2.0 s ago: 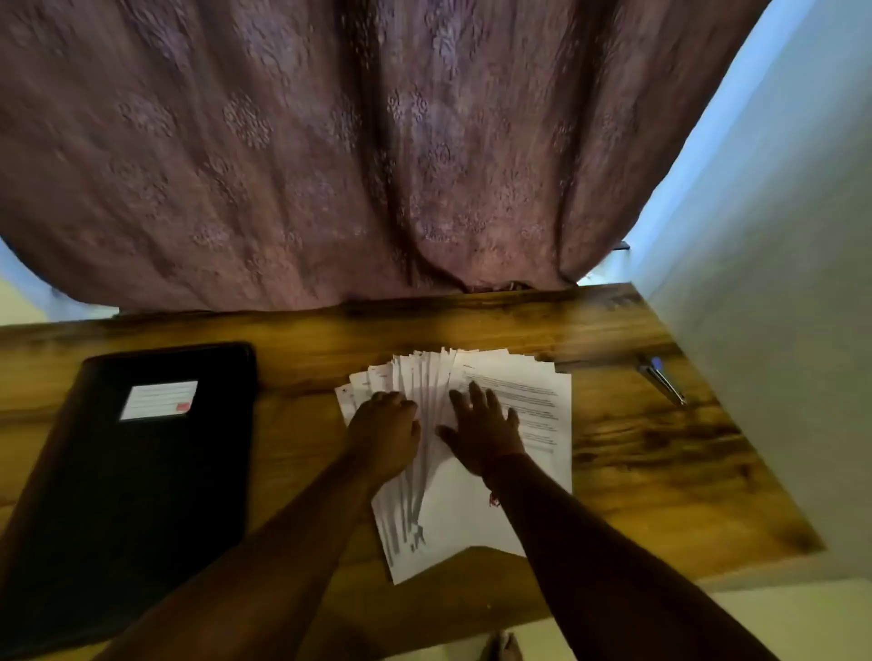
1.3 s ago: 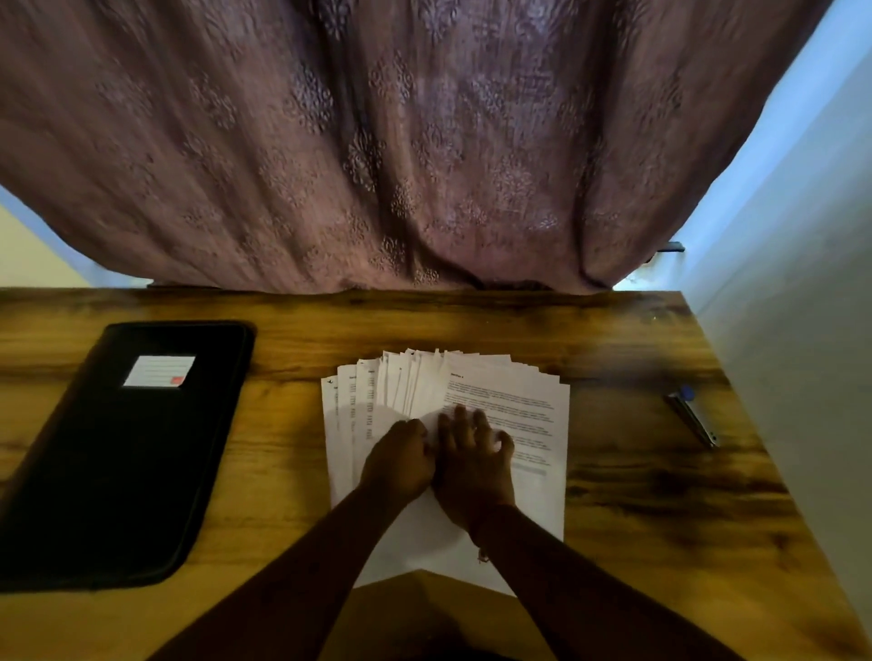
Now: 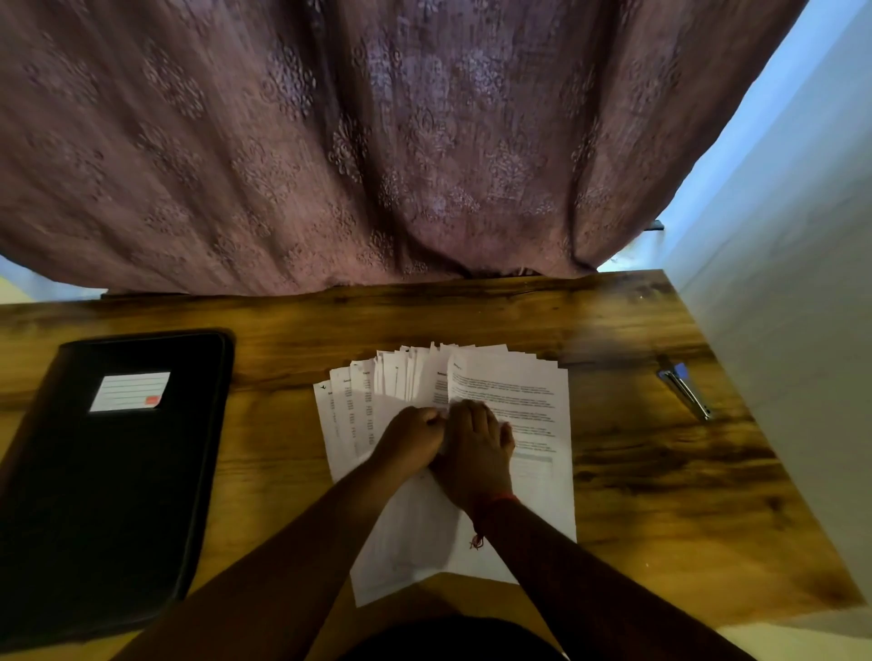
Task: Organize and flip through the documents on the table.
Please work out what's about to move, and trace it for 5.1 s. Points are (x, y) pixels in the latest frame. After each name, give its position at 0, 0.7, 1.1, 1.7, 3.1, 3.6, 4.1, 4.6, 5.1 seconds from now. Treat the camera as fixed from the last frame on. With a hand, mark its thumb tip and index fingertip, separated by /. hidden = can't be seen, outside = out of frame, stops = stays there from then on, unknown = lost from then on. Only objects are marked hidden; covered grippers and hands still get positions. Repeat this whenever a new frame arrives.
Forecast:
left hand: (443, 414)/(444, 419) (427, 414)/(428, 414) (430, 418)/(432, 419) (443, 426)/(444, 419) (419, 413)/(409, 401) (421, 416)/(406, 396) (426, 417)/(422, 411) (450, 426)/(423, 398) (420, 416)/(414, 403)
right hand: (430, 440)/(453, 408) (455, 437)/(447, 401) (449, 420)/(451, 414) (451, 408)/(453, 410) (461, 416)/(455, 406) (462, 418)/(456, 408) (461, 414)/(457, 414) (459, 409)/(460, 395) (448, 408)/(474, 353)

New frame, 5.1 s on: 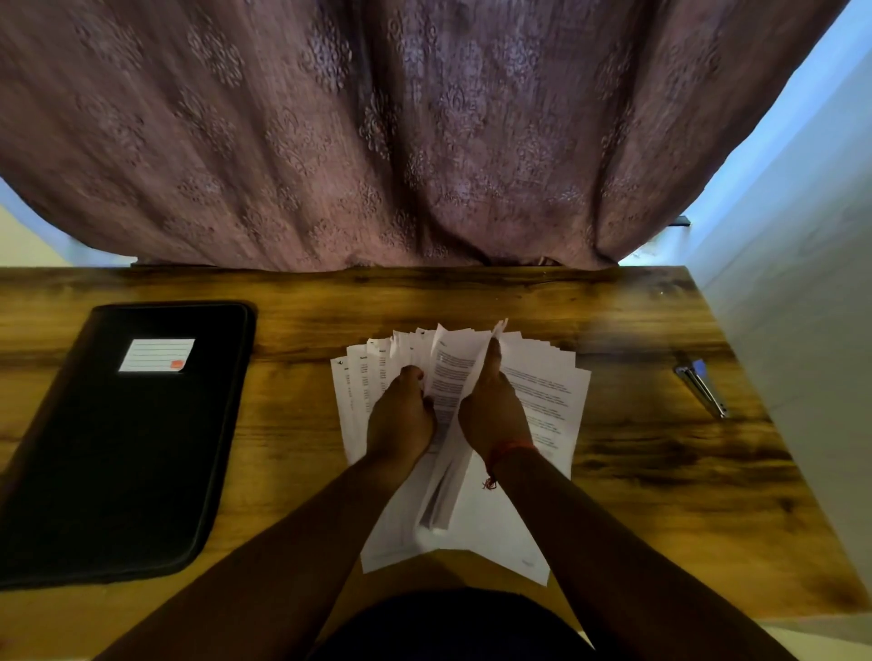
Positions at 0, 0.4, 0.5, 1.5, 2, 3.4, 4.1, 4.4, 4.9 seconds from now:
left hand: (434, 395)/(429, 382) (451, 402)/(452, 392) (458, 406)/(458, 394) (434, 396)/(430, 398) (426, 399)/(419, 393) (431, 401)/(431, 390) (428, 399)/(423, 393) (459, 407)/(459, 394) (434, 405)/(426, 393)
right hand: (462, 388)/(490, 336) (454, 375)/(460, 380) (458, 381)/(465, 373) (480, 394)/(488, 373) (477, 393)/(483, 371) (475, 396)/(476, 375) (473, 391)/(472, 377) (464, 374)/(470, 376) (482, 389)/(489, 382)

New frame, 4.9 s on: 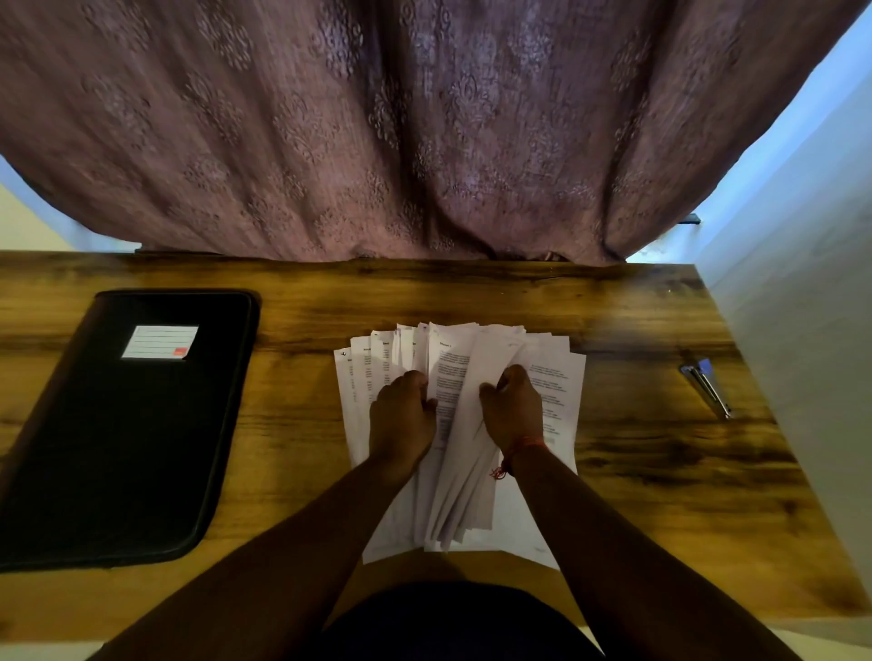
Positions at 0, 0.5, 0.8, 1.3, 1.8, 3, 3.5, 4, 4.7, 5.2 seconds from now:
stack of printed white papers: (461, 439) (460, 439) (461, 439) (460, 440) (463, 439) (468, 465) (473, 447) (476, 440) stops
printed sheet with a table: hidden hidden hidden hidden hidden (396, 317) (523, 426) (534, 423) hidden hidden
left hand: (437, 398)/(430, 386) (432, 391)/(427, 387) (464, 402)/(463, 389) (439, 396)/(432, 377) (439, 392)/(440, 384) (314, 260)/(337, 277) (466, 390)/(473, 392) (438, 401)/(436, 400) (463, 411)/(457, 406) (467, 411)/(473, 397)
right hand: (486, 383)/(494, 377) (482, 380)/(491, 369) (467, 367)/(482, 361) (481, 384)/(496, 360) (482, 382)/(497, 351) (518, 352)/(508, 348) (451, 436)/(480, 383) (496, 409)/(512, 357) (497, 386)/(499, 379) (449, 377)/(477, 382)

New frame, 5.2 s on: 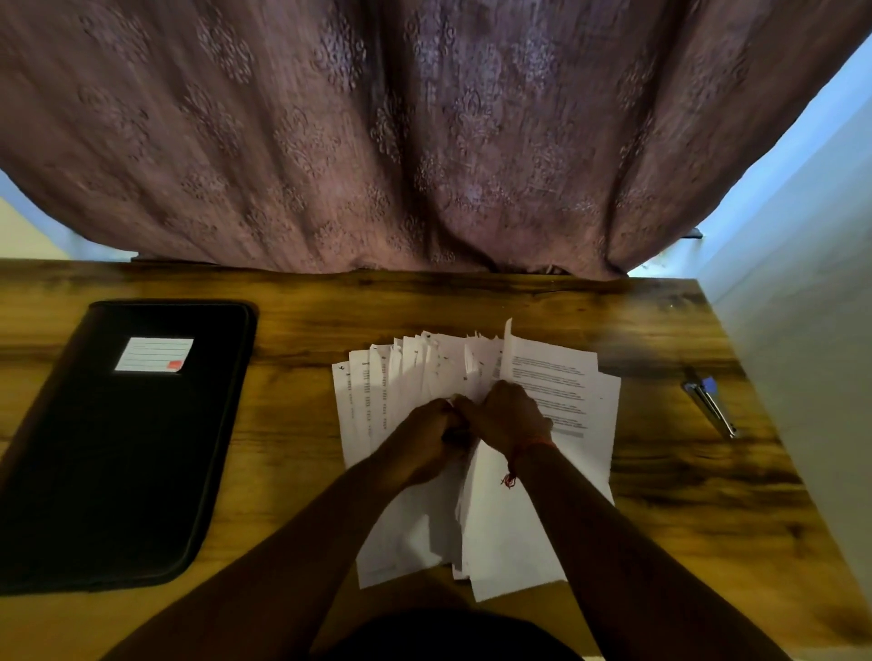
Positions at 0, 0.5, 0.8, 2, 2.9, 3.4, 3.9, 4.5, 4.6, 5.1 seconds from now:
left hand: (467, 430)/(473, 415) (445, 423)/(447, 409) (440, 418)/(427, 402) (461, 422)/(449, 390) (451, 415)/(412, 382) (455, 429)/(450, 399) (460, 416)/(452, 384) (441, 409)/(419, 383) (443, 415)/(412, 387) (442, 411)/(411, 370)
right hand: (450, 394)/(478, 399) (482, 405)/(484, 392) (487, 402)/(490, 387) (488, 406)/(495, 387) (486, 408)/(493, 390) (487, 408)/(489, 396) (486, 408)/(492, 392) (484, 408)/(488, 391) stops

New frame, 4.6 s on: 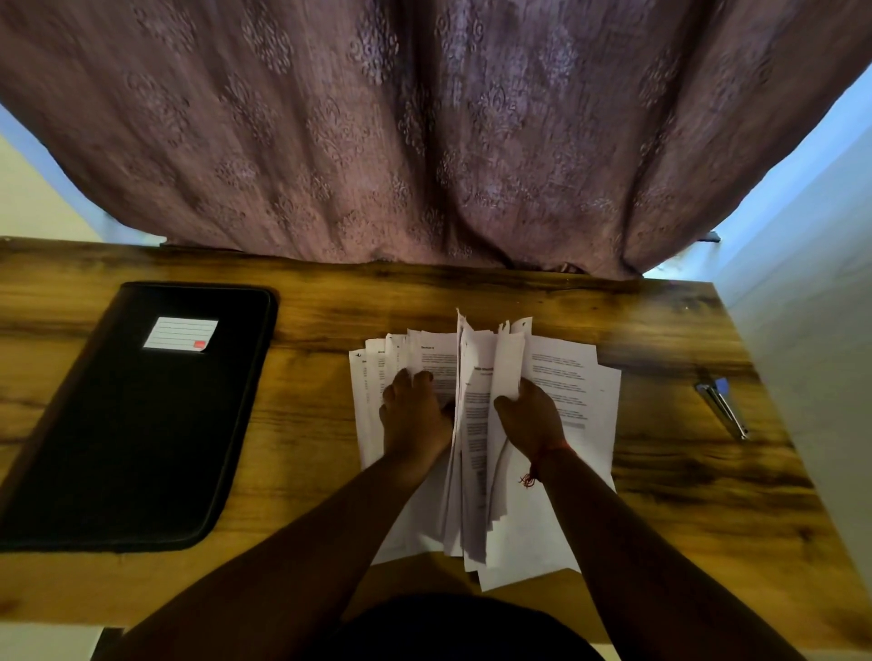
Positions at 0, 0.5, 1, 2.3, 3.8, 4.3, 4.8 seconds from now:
stack of printed white papers: (484, 447) (483, 448) (484, 448) (484, 447) (488, 471) (489, 462) (490, 461)
left hand: (456, 403)/(426, 375) (455, 399)/(426, 359) (450, 411)/(439, 377) (457, 391)/(441, 366) (400, 390)/(394, 384) (406, 401)/(410, 386) (432, 389)/(453, 402)
right hand: (495, 398)/(500, 384) (494, 398)/(497, 383) (493, 398)/(498, 384) (497, 397)/(505, 381) (503, 386)/(489, 375) (405, 421)/(415, 364) (428, 428)/(448, 390)

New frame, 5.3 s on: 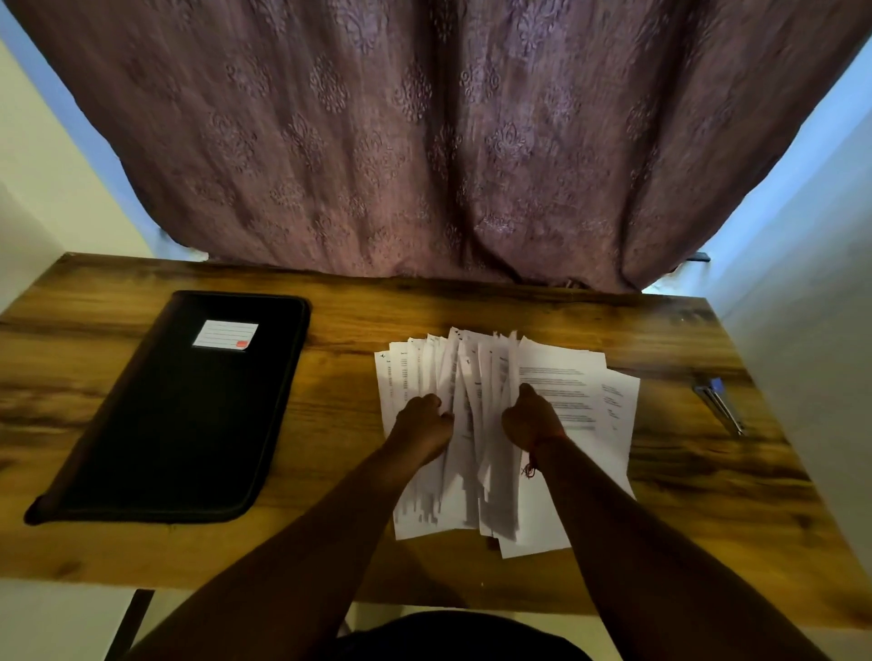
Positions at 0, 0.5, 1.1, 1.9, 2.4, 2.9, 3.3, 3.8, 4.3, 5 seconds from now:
left hand: (448, 406)/(441, 400) (451, 407)/(444, 402) (488, 415)/(483, 418) (478, 386)/(473, 382) (462, 389)/(458, 391) (480, 378)/(482, 360) (463, 386)/(458, 372) (483, 387)/(443, 367) (476, 387)/(431, 366) (465, 376)/(430, 381)
right hand: (503, 410)/(510, 396) (511, 397)/(517, 383) (499, 387)/(512, 373) stops

